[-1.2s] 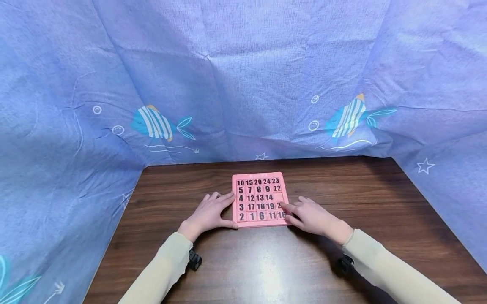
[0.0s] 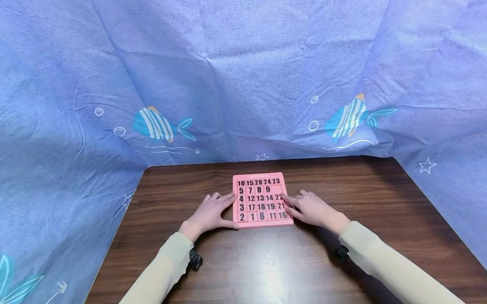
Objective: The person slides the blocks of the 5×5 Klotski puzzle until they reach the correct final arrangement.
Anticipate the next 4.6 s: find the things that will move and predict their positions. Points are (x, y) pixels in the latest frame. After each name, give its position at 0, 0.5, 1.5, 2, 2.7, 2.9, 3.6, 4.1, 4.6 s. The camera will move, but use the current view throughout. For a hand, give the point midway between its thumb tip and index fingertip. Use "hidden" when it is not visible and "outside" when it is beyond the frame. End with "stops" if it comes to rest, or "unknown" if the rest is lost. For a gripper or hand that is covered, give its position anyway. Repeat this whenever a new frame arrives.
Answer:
right hand: (284, 204) (281, 194) (280, 197) (276, 189) (280, 189) (278, 187) (265, 189) (273, 189) (261, 188)

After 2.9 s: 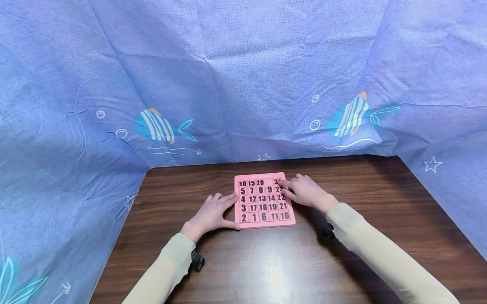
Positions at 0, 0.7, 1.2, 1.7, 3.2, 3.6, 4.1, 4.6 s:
right hand: (279, 187) (266, 189) (275, 189) (262, 189) (245, 190) (252, 190) (248, 196) (247, 193)

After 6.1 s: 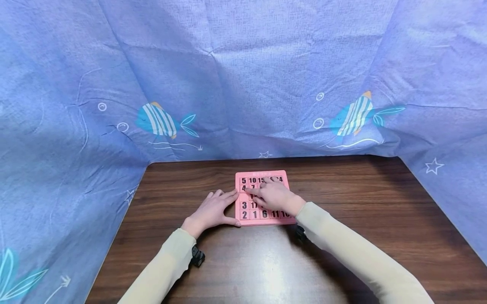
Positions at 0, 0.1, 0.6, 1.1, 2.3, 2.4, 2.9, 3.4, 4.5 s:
pink tile 2: (244, 215) (244, 215) (244, 215) (244, 215) (245, 212) (245, 211) (245, 205) stops
right hand: (249, 197) (249, 197) (249, 213) (250, 210) (251, 220) (251, 218) (252, 211) (260, 220) (267, 220)

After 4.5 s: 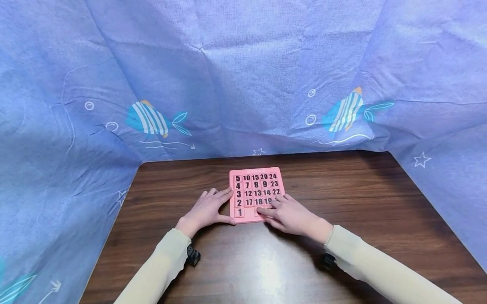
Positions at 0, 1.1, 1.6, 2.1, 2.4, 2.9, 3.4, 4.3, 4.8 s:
pink tile 6: (259, 211) (250, 212) stops
right hand: (261, 217) (259, 221) (279, 217) (277, 221) (272, 222) (273, 222) (288, 219) (281, 207) (282, 212)

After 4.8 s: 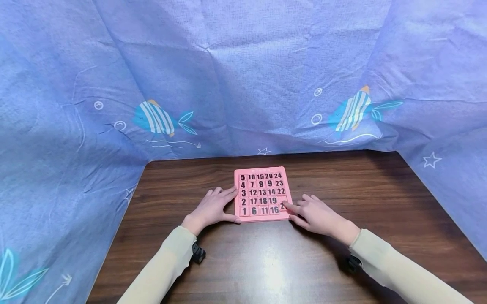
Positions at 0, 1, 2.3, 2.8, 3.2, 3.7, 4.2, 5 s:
right hand: (287, 212) (287, 198) (284, 192) (287, 200) (286, 185) (282, 182) (284, 192) (274, 185)

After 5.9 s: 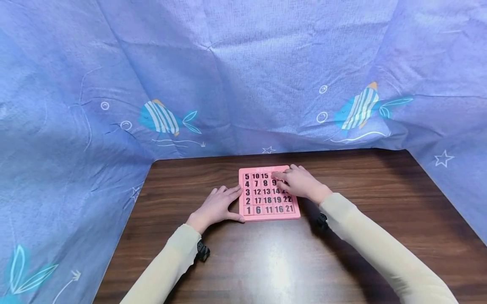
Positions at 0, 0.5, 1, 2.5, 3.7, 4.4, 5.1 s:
right hand: (275, 180) (273, 182) (274, 181) (266, 181) (260, 183) (251, 188) (250, 195)

